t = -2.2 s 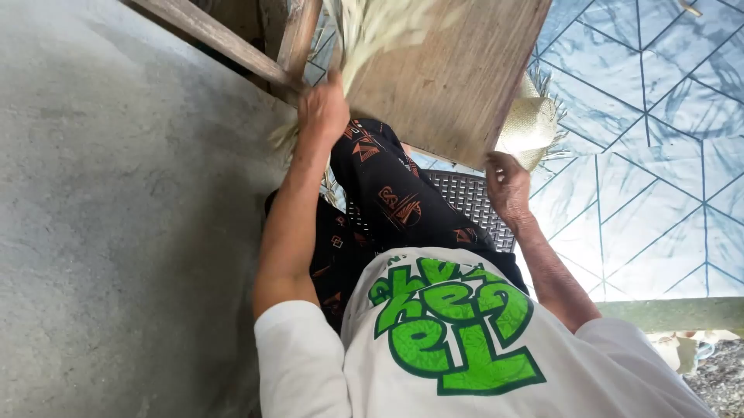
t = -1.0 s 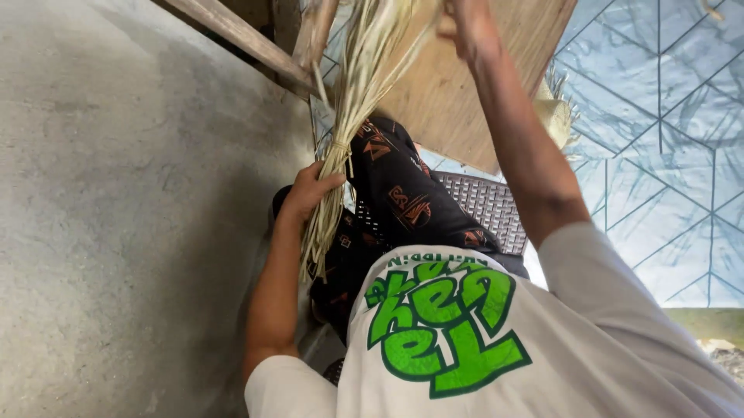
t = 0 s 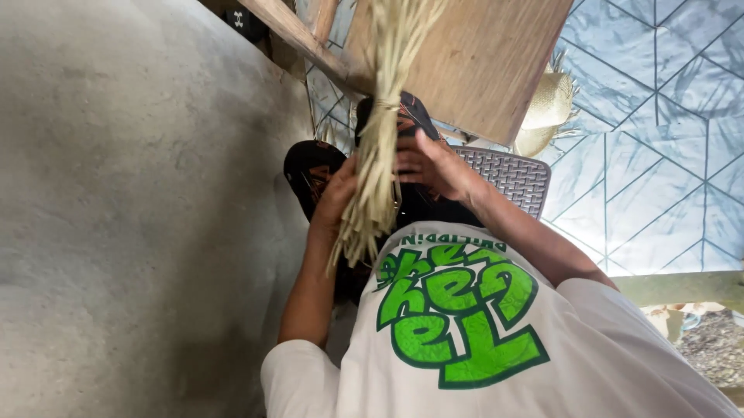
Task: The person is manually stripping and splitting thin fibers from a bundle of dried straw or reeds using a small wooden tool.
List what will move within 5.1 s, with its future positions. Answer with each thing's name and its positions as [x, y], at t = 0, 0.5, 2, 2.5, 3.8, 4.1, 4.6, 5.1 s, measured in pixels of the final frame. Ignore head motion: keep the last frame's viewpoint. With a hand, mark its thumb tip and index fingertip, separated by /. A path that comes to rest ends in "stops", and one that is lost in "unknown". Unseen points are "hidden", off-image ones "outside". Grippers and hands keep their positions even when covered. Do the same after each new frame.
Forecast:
bundle of dried straw: [389, 75] [364, 79] [405, 104] [399, 111] [404, 108] [401, 109] [408, 104] [403, 96]
short straw tie: [387, 104] [357, 82] [404, 127] [399, 127] [404, 127] [402, 128] [406, 123] [393, 114]
left hand: [364, 175]/[374, 156] [281, 181]/[320, 154] [420, 151]/[389, 149] [397, 155]/[403, 165] [392, 129]/[393, 119] [414, 155]/[392, 129] [390, 119]/[386, 124] [359, 105]/[360, 105]
right hand: [415, 132]/[391, 137] [354, 79]/[360, 75] [384, 160]/[381, 137] [384, 173]/[383, 141] [395, 173]/[387, 147] [389, 172]/[385, 147] [403, 170]/[395, 156] [409, 168]/[397, 148]

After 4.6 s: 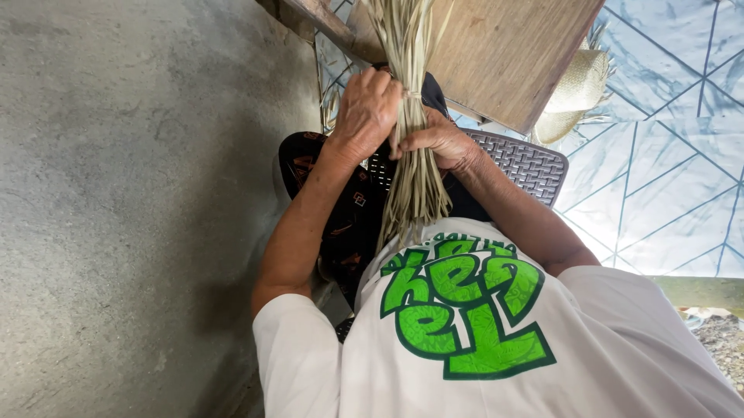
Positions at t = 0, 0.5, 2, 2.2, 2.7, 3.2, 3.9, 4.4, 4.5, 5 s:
bundle of dried straw: [412, 75] [405, 65] [402, 68] [382, 65] [351, 23] [379, 22] [341, 107] stops
short straw tie: [410, 95] [398, 83] [394, 94] [299, 168] hidden hidden [307, 180] [281, 196] [272, 196] hidden
left hand: [393, 90]/[388, 95] [360, 70]/[361, 70] [359, 99]/[357, 99] [282, 111]/[276, 94] [359, 90]/[335, 62] [358, 101]/[330, 67] [282, 144]/[279, 125] [247, 166]/[253, 155] [239, 172]/[246, 161] [250, 199]/[251, 185]
right hand: [400, 150]/[393, 134] [406, 149]/[396, 125] [384, 129]/[381, 118] [359, 109]/[358, 87] [322, 39]/[336, 21] [437, 70]/[438, 60] [387, 236]/[391, 252] [452, 355]/[434, 356] [429, 368]/[407, 368] [379, 284]/[363, 287]

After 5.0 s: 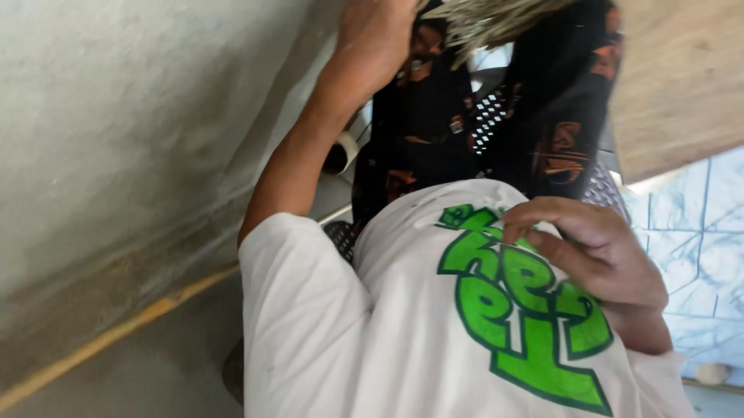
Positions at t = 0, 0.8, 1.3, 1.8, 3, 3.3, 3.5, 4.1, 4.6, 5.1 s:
flat wooden tool: hidden hidden hidden hidden outside outside outside [532, 105] [542, 60] outside
long split straw strip: hidden hidden hidden hidden hidden hidden outside [616, 74] [567, 120] [709, 66]
left hand: [409, 6]/outside [339, 140]/[340, 133] [339, 141]/[335, 131] [364, 109]/[362, 111] outside outside [477, 29]/[470, 12] [557, 139]/[541, 113] [574, 69]/[593, 54] outside
right hand: [530, 237]/[508, 227] [530, 194]/[519, 179] [527, 180]/[514, 167] [515, 170]/[503, 155] [518, 160]/[502, 154] [527, 162]/[511, 155] [529, 162]/[520, 152] [549, 121]/[539, 123] [606, 195]/[593, 189] [638, 197]/[626, 193]

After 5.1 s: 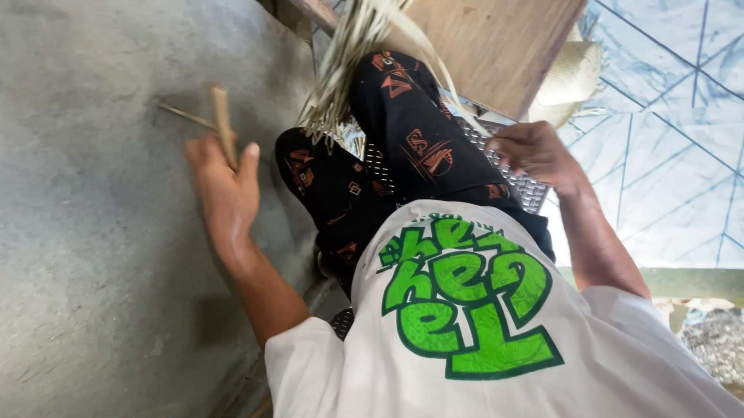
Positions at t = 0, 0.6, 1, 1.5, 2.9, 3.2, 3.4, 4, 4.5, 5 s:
flat wooden tool: [227, 139] [485, 139] [455, 111] [338, 68] [459, 142] [457, 121] [408, 81] [431, 161] [355, 118] [447, 141]
long split straw strip: [430, 58] [404, 108] [387, 100] [409, 128] [384, 100] [382, 99] [421, 131] [385, 103] [396, 121] [371, 125]
left hand: [256, 144]/[231, 140] [505, 147]/[496, 146] [476, 106]/[459, 127] [353, 45]/[347, 74] [474, 148]/[447, 158] [469, 126]/[452, 127] [423, 84]/[409, 94] [452, 155]/[450, 148] [396, 110]/[389, 117] [470, 144]/[450, 141]
right hand: [491, 147]/[484, 150] [489, 158]/[495, 175] [462, 155]/[468, 177] [511, 197]/[508, 208] [456, 179]/[463, 194] [449, 166]/[454, 182] [458, 189]/[464, 206] [475, 162]/[470, 174] [428, 153]/[423, 162] [432, 154]/[438, 164]

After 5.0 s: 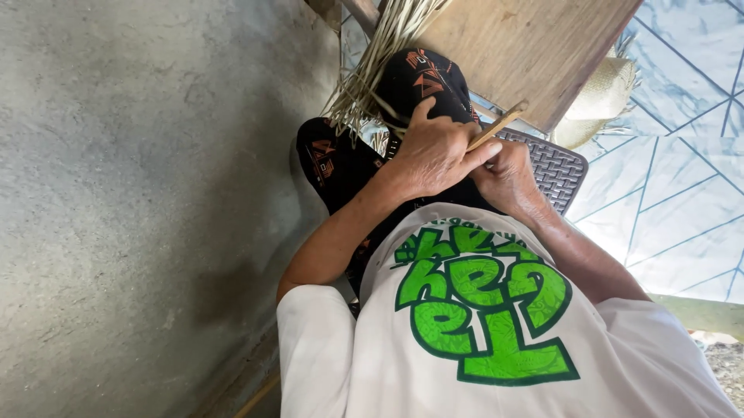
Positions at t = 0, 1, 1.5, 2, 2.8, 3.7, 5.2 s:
flat wooden tool: [474, 142] [433, 104] [428, 135] [362, 44] [524, 111] [464, 86] [399, 92]
long split straw strip: [398, 118] [437, 149] [461, 139] [437, 103] [452, 108] [511, 116] [440, 147]
left hand: [498, 147]/[476, 143] [451, 100]/[433, 120] [456, 122]/[449, 111] [367, 20]/[366, 44] [552, 112]/[544, 110] [483, 74]/[475, 102] [412, 91]/[404, 105]
right hand: [456, 154]/[461, 165] [463, 168]/[461, 181] [486, 158]/[483, 166] [489, 150]/[482, 160] [546, 115]/[561, 119] [542, 122]/[548, 125] [488, 182]/[489, 201]

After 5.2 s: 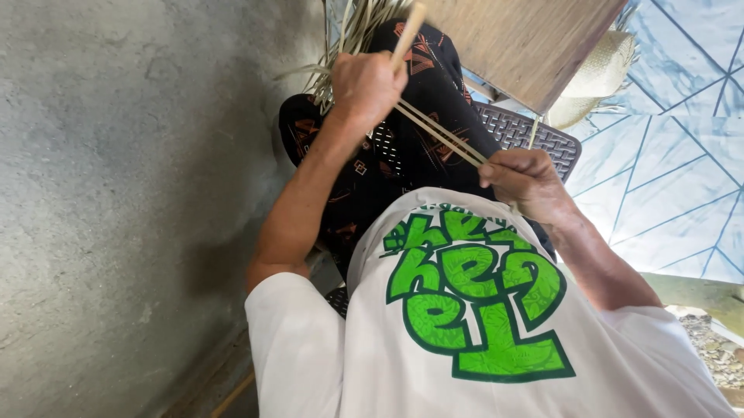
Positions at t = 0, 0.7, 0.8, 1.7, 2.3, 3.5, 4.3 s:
flat wooden tool: [393, 67] [455, 183] [445, 184] [476, 142] [383, 87] [363, 68] [376, 100]
long split straw strip: [436, 130] [399, 119] [397, 122] [400, 112] [442, 121] [418, 130] [427, 130]
left hand: [407, 66]/[397, 82] [478, 161]/[480, 150] [473, 148]/[470, 155] [502, 153]/[478, 155] [400, 72]/[394, 93] [379, 56]/[370, 78] [386, 76]/[394, 89]
right hand: [485, 169]/[486, 190] [477, 152]/[487, 169] [475, 154]/[486, 168] [464, 168]/[479, 189] [530, 157]/[543, 155] [482, 177]/[480, 197] [467, 163]/[464, 180]

